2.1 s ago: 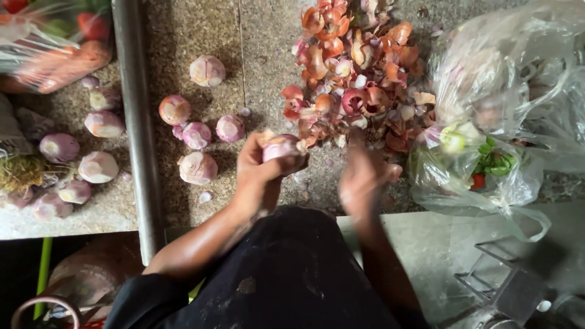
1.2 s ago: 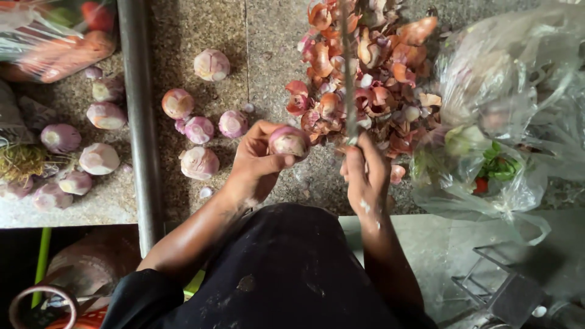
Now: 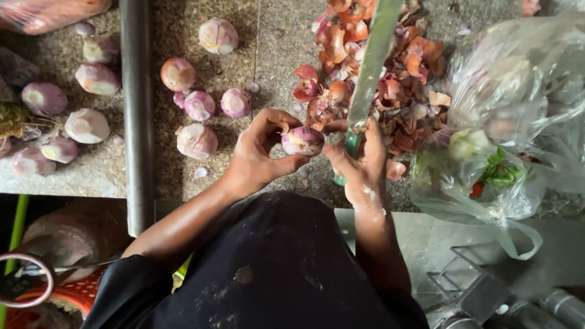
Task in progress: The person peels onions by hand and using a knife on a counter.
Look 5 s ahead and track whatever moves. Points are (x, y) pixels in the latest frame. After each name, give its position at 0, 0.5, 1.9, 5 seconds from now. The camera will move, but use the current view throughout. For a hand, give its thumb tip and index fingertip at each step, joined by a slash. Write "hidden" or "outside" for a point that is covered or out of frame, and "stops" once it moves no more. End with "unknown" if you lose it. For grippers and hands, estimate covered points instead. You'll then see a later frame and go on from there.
long knife with green handle: (370, 73) (376, 74) (359, 51) (353, 88)
pink-purple onion: (303, 142) (306, 144) (294, 140) (195, 59)
left hand: (304, 161)/(296, 120) (298, 164)/(311, 126) (268, 164)/(261, 128) unknown
right hand: (328, 148)/(344, 120) (320, 151)/(349, 122) (329, 133)/(340, 109) (356, 139)/(358, 139)

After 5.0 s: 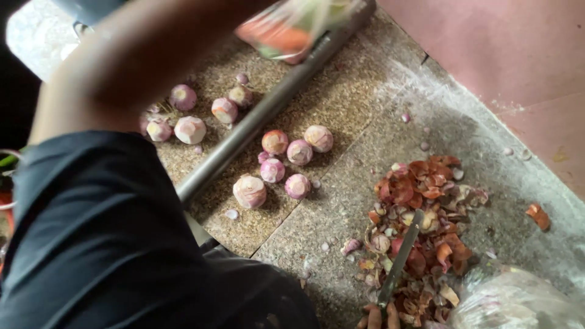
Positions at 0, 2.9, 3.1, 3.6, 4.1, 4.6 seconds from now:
long knife with green handle: (400, 260) (374, 243) (414, 238) (413, 237) (394, 225) (370, 264)
yellowish-purple onion: hidden (289, 103) (362, 213) (382, 245) (379, 244) (373, 236)
right hand: (378, 303)/(377, 301) (357, 286)/(365, 276) (382, 283)/(383, 274) (382, 275)/(397, 271) (364, 272)/(370, 268) (352, 306)/(360, 305)

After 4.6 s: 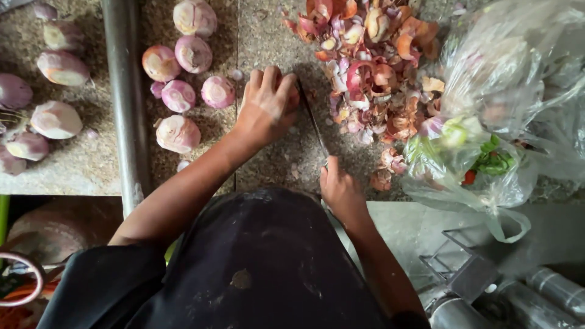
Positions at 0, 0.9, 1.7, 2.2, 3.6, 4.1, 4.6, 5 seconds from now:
long knife with green handle: (313, 123) (305, 63) (305, 65) (303, 67) (296, 66) (301, 117) (310, 122) (310, 113)
yellowish-purple onion: (286, 96) (292, 93) (291, 86) (295, 91) (292, 96) (279, 100) (285, 108) (291, 128)
left hand: (292, 120)/(292, 77) (294, 112)/(291, 72) (294, 103)/(290, 68) (298, 110)/(294, 73) (299, 110)/(292, 76) (287, 118)/(278, 86) (283, 123)/(288, 88) (282, 153)/(285, 89)
right hand: (321, 170)/(328, 164) (311, 125)/(317, 119) (307, 133)/(315, 126) (308, 127)/(317, 117) (304, 131)/(312, 126) (309, 168)/(319, 161) (315, 168)/(324, 155) (314, 166)/(324, 154)

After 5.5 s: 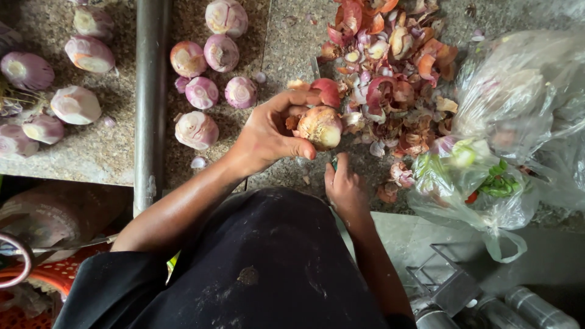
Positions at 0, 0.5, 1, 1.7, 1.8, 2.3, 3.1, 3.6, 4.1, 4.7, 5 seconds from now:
long knife with green handle: (327, 114) (359, 105) (380, 83) (356, 127) (328, 143) (340, 142) (372, 119) (381, 127) (368, 128) (385, 73) (441, 86)
yellowish-purple onion: (319, 127) (307, 114) (305, 152) (304, 125) (303, 121) (304, 117) (293, 120) (304, 123) (302, 120) (313, 128) (326, 155)
left hand: (311, 153)/(318, 97) (308, 131)/(304, 100) (298, 164)/(298, 138) (305, 137)/(302, 109) (304, 131)/(296, 111) (304, 128)/(287, 109) (295, 140)/(275, 113) (302, 140)/(288, 100) (305, 135)/(287, 108) (312, 147)/(295, 116) (316, 170)/(315, 136)
right hand: (328, 166)/(340, 154) (353, 172)/(358, 160) (375, 140)/(382, 123) (355, 159)/(358, 143) (339, 164)/(343, 148) (342, 161)/(348, 142) (365, 148)/(371, 129) (372, 152)/(377, 136) (363, 159)/(366, 145) (342, 158)/(358, 125) (361, 142)/(380, 116)

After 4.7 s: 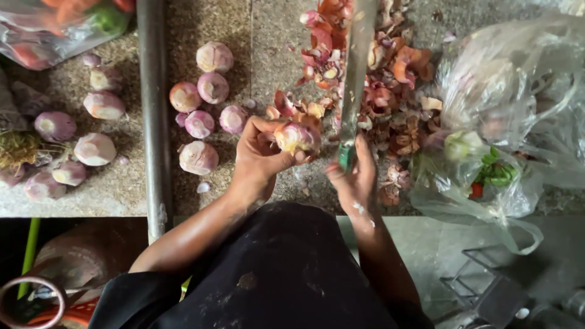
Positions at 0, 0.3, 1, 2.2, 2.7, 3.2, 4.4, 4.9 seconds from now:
long knife with green handle: (356, 82) (403, 86) (448, 77) (342, 128) (395, 72) (337, 67) (349, 107) (329, 114)
yellowish-purple onion: (296, 138) (310, 161) (305, 148) (295, 151) (307, 159) (241, 129) (112, 134) (112, 134)
left hand: (297, 156)/(279, 130) (305, 176)/(300, 145) (287, 155)/(309, 126) (277, 168)/(277, 132) (290, 177)/(298, 142) (201, 168)/(185, 134) outside unknown
right hand: (330, 163)/(341, 132) (341, 145)/(356, 120) (376, 131)/(409, 108) (342, 152)/(343, 131) (323, 153)/(344, 137) (337, 144)/(349, 119) (361, 155)/(363, 146) (350, 159)/(354, 146)

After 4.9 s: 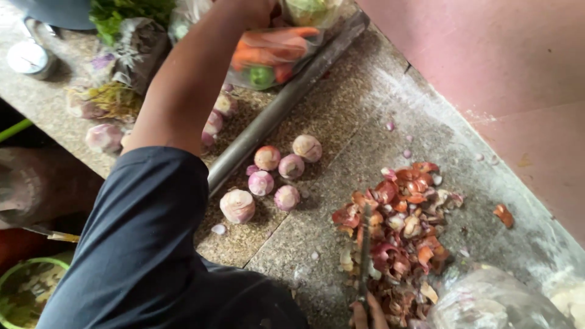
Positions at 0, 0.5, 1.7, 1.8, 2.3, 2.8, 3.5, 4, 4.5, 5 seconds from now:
long knife with green handle: (364, 251) (365, 259) (372, 266) (380, 251) (379, 235) (353, 261) (374, 244) (360, 256) (355, 258) (381, 260)
small reddish-brown onion: hidden (333, 60) (363, 251) (364, 252) (362, 255) (352, 252) (359, 257) (359, 255) (354, 248) (360, 246)
right hand: (357, 301)/(365, 291) (356, 298)/(361, 289) (351, 314)/(360, 307) (357, 304)/(367, 299) (354, 278)/(363, 273) (335, 315)/(345, 309) (351, 287)/(358, 283) (339, 304)/(348, 301) (335, 308)/(346, 303) (359, 307)/(371, 301)

